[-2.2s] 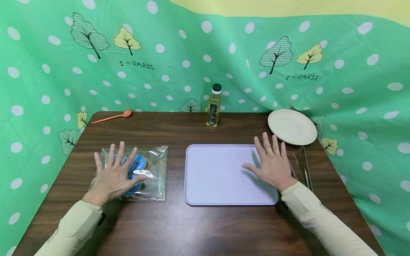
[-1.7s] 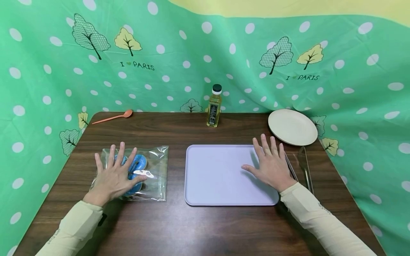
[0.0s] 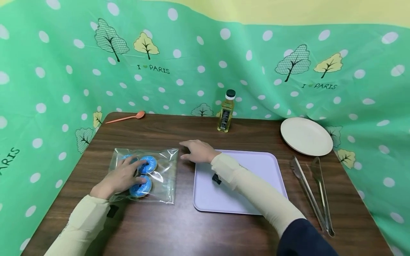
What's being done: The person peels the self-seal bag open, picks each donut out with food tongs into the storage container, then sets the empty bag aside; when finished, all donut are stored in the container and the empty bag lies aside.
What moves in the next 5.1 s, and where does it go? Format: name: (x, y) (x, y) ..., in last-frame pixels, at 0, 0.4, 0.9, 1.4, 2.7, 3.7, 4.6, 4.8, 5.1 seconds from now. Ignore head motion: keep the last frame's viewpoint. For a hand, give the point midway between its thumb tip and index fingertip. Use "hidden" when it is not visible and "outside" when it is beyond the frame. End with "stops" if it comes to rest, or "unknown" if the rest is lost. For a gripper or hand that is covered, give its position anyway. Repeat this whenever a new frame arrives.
right hand: (186, 150) (174, 149) (173, 153) (176, 150) (188, 150) (183, 155) (180, 166) (183, 165) (186, 165)

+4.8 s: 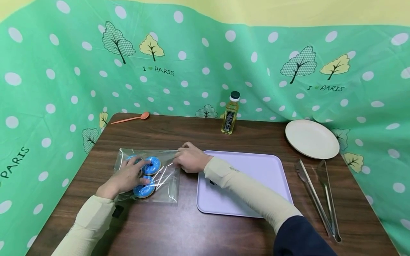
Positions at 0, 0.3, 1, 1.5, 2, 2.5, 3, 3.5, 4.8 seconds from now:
left hand: (156, 172) (156, 172) (156, 172) (156, 172) (156, 172) (156, 172) (156, 171) (156, 170) (166, 171)
right hand: (187, 166) (189, 166) (188, 172) (185, 180) (185, 182) (187, 185) (186, 191) (187, 195) (280, 200)

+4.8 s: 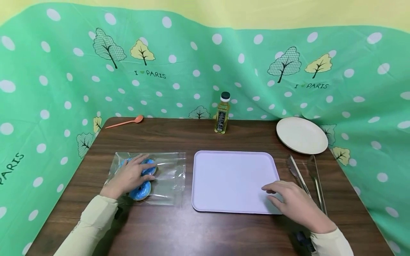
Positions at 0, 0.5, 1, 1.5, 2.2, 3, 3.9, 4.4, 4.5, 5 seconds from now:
metal food tongs: (309, 183) (309, 183) (311, 188) (312, 188) (307, 171) (257, 160) (209, 169) (197, 168) (194, 169) (185, 168)
left hand: (160, 172) (159, 168) (155, 165) stops
right hand: (271, 195) (294, 191) (319, 198) (322, 200) (327, 187) (275, 175) (233, 176) (216, 173) (214, 173) (206, 172)

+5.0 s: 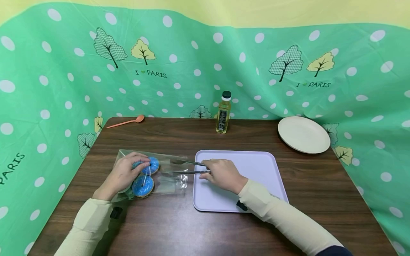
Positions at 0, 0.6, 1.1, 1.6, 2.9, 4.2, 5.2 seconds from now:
metal food tongs: (186, 168) (180, 167) (178, 166) (186, 167) (226, 166) (250, 168) (248, 166)
blue frosted donut: (151, 166) (151, 166) (152, 165) (160, 165) (200, 160) (226, 159) (224, 159)
right hand: (207, 172) (196, 170) (194, 169) (203, 171) (246, 174) (272, 181) (269, 177)

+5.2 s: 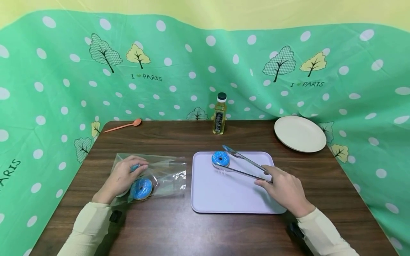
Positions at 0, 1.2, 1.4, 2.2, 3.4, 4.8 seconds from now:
metal food tongs: (245, 166) (210, 175) (207, 175) (201, 176) (178, 182) (174, 176)
right hand: (265, 176) (232, 182) (229, 182) (221, 179) (198, 182) (191, 177)

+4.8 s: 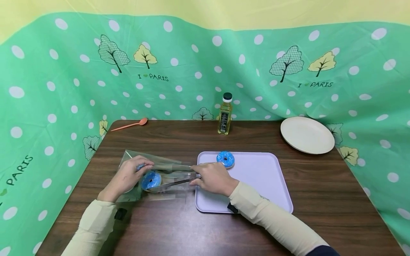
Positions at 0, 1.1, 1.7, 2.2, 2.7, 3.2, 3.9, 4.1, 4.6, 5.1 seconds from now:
metal food tongs: (179, 176) (208, 173) (228, 171) (243, 170) (258, 167) (273, 171) (275, 172) stops
blue frosted donut: (151, 181) (181, 171) (201, 167) (215, 161) (230, 156) (246, 159) (250, 161) stops
right hand: (196, 177) (229, 177) (250, 179) (266, 179) (282, 179) (296, 184) (300, 186) (301, 186) stops

